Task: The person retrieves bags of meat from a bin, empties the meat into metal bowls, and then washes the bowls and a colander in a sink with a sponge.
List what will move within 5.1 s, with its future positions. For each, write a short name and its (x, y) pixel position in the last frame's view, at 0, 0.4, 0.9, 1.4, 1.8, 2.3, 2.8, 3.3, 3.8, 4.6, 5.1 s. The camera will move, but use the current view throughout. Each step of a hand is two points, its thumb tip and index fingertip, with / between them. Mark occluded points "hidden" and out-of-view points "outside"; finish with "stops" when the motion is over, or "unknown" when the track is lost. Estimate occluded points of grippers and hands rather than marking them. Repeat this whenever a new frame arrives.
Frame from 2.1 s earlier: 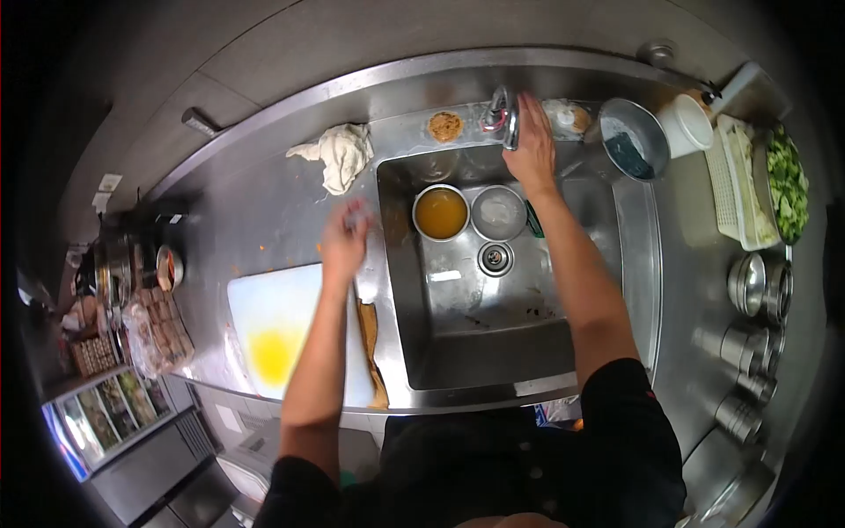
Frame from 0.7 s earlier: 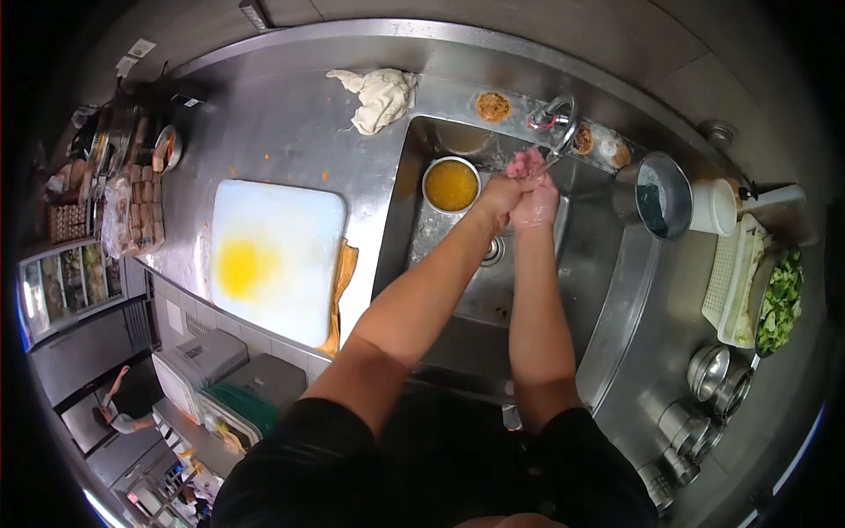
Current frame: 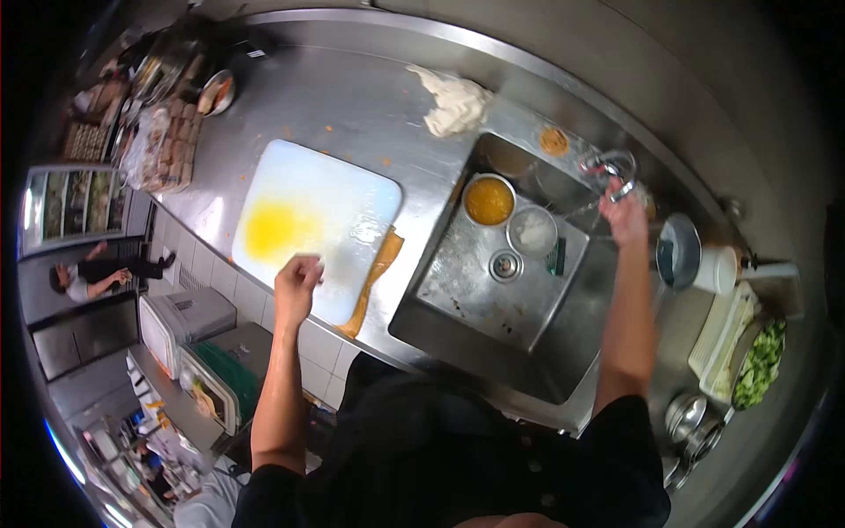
white cloth: (452, 103) (439, 99) (263, 131) (460, 172) (233, 192) hidden hidden hidden hidden hidden hidden
light green towel: hidden hidden hidden hidden hidden hidden hidden hidden hidden (78, 436) (99, 474)
chrome faucet lever: (601, 168) (579, 168) hidden hidden hidden hidden hidden hidden hidden hidden hidden
left hand: (320, 262)/(319, 259) (293, 369)/(291, 367) (312, 420)/(315, 421) (268, 404)/(270, 405) (180, 347)/(178, 344) (239, 398)/(242, 402) (147, 331)/(149, 332) (110, 317)/(111, 319) (109, 325)/(111, 328) (91, 389)/(92, 393) (100, 472)/(99, 477)
right hand: (616, 181)/(607, 184) (439, 104)/(439, 86) (277, 127)/(276, 119) (478, 155)/(482, 140) (208, 169)/(212, 166) (132, 286)/(131, 280) (120, 255)/(122, 249) (103, 253)/(103, 252) (98, 290)/(99, 291) (109, 302)/(110, 299) (110, 381)/(112, 381)

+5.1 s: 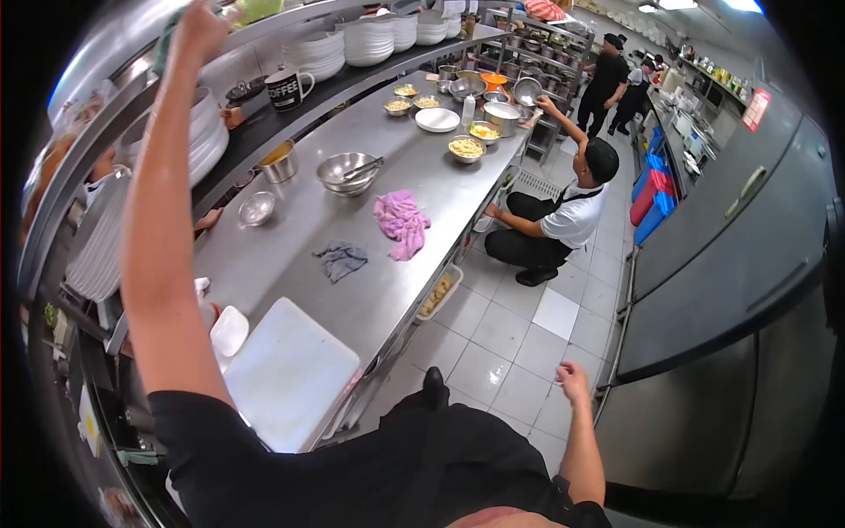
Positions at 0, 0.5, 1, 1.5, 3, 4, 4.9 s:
light green towel: (169, 40) (184, 27) (494, 159) (460, 127) (449, 113) hidden hidden
large steel mixing bowl: (347, 173) (347, 173) (347, 173) (347, 173) (347, 173) (347, 173) (386, 242)
metal tongs: (362, 168) (362, 168) (362, 168) (362, 168) (362, 168) (360, 172) (396, 228)
left hand: (234, 11)/outside outside (512, 138)/(479, 137) (437, 142)/(426, 141) (430, 122)/(420, 120) (261, 0)/(237, 1) (393, 269)/(384, 269)
right hand: (559, 366)/(561, 361) (528, 266)/(529, 260) (495, 168)/(480, 149) (486, 127)/(477, 109) (488, 110)/(449, 119) (369, 171)/(368, 173) (430, 208)/(427, 215)

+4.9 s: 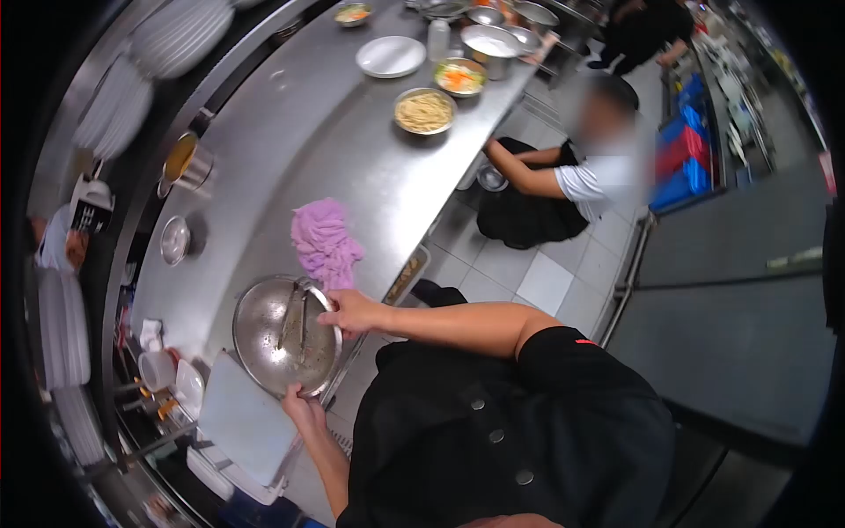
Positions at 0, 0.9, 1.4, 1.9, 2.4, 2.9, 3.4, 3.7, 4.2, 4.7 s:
large steel mixing bowl: (287, 335) (352, 278) (369, 226) (374, 217) (373, 219) (373, 219) (373, 219) (373, 219) (372, 220) (388, 238)
metal tongs: (294, 317) (358, 260) (374, 210) (377, 201) (376, 202) (376, 202) (376, 202) (376, 202) (375, 202) (389, 218)
left hand: (297, 380)/(292, 367) (375, 316)/(370, 309) (390, 255)/(382, 252) (391, 259)/(381, 267) (437, 393)/(421, 399) (436, 397)/(417, 404) (442, 389)/(422, 395) (405, 343)/(388, 345) (357, 251)/(355, 259) (396, 277)/(390, 273)
right hand: (322, 316)/(326, 310) (528, 175)/(529, 171) (509, 153)/(512, 143) (508, 144)/(515, 133) (508, 178)/(503, 176) (525, 146)/(529, 138) (519, 217)/(509, 211) (535, 243)/(529, 235) (578, 271)/(582, 275) (572, 258)/(573, 258)

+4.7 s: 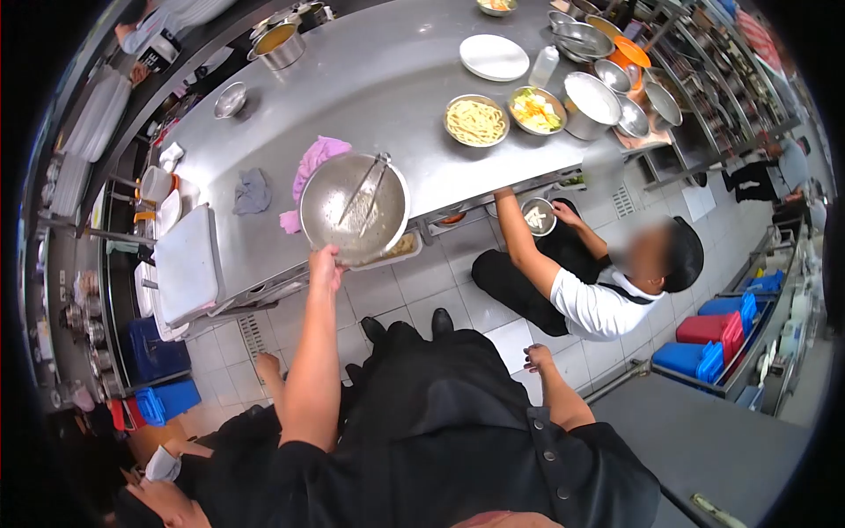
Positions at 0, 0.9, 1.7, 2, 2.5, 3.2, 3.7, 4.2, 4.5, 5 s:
large steel mixing bowl: (354, 209) (287, 333) (294, 329) (306, 336) (305, 349) (286, 429) (254, 464) (221, 481) (207, 477) (151, 426)
metal tongs: (367, 193) (291, 317) (298, 311) (309, 318) (309, 330) (281, 419) (248, 455) (215, 474) (202, 470) (149, 420)
left hand: (335, 243)/(336, 236) (281, 370)/(277, 357) (298, 367)/(295, 358) (310, 374)/(306, 365) (312, 388)/(307, 378) (301, 457)/(296, 451) (270, 486)/(268, 482) (232, 498)/(232, 496) (214, 493)/(215, 491) (156, 442)/(155, 438)
right hand: (523, 347)/(525, 347) (498, 191)/(531, 179) (506, 182)/(528, 171) (500, 200)/(520, 184) (438, 242)/(438, 228) (374, 327)/(376, 316) (340, 380)/(346, 376) (264, 397)/(265, 391) (221, 421)/(221, 413) (164, 409)/(165, 402)

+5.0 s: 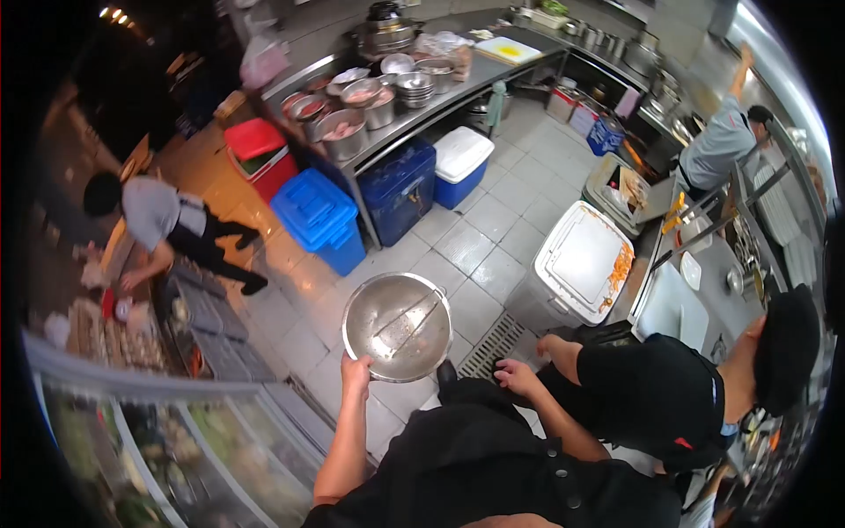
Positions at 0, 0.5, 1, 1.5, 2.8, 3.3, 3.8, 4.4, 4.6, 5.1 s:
large steel mixing bowl: (397, 326) (400, 194) (497, 106) (562, 79) (516, 28) (526, 34) (520, 40) (521, 45) (518, 44) (518, 30)
metal tongs: (411, 321) (412, 190) (507, 108) (569, 83) (521, 29) (530, 35) (523, 39) (515, 48) hidden hidden
small steel bowl with yellow residue: hidden hidden hidden hidden (535, 31) (514, 41) (520, 19) stops
left hand: (369, 353)/(361, 338) (375, 208)/(369, 201) (472, 105)/(473, 102) (542, 73)/(541, 74) (519, 28)/(512, 29) (532, 34)/(526, 35) (525, 41)/(519, 43) (523, 45)/(520, 47) (520, 43)/(516, 46) (510, 25)/(508, 27)
right hand: (495, 367)/(497, 359) (515, 310)/(516, 317) (536, 140)/(535, 144) (582, 88)/(578, 90) (543, 33)/(542, 32) (518, 41)/(518, 40) (520, 35)/(517, 35) (519, 48)/(518, 48) (506, 33)/(505, 35) (519, 20)/(516, 19)

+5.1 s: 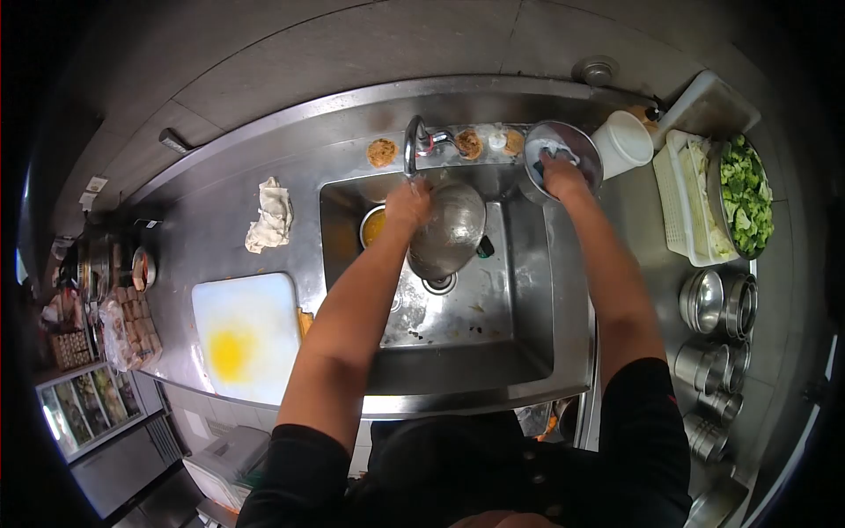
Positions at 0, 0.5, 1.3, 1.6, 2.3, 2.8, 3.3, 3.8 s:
large steel mixing bowl: (446, 231) (445, 204) (400, 235) (412, 252) (424, 256) (406, 253) (412, 254) (411, 259)
blue-green sponge: (552, 161) (544, 148) (421, 237) (430, 229) (405, 233) (428, 251) (398, 292) (417, 232)
left hand: (429, 193)/(424, 191) (428, 177)/(431, 172) (382, 253)/(374, 240) (393, 268)/(383, 254) (399, 276)/(392, 262) (387, 272)/(380, 260) (382, 277)/(378, 264) (382, 282)/(376, 258)
right hand: (547, 163)/(547, 147) (541, 167)/(533, 144) (421, 252)/(418, 244) (427, 249)/(425, 243) (415, 254)/(407, 243) (427, 258)/(424, 253) (406, 295)/(397, 281) (418, 244)/(412, 236)

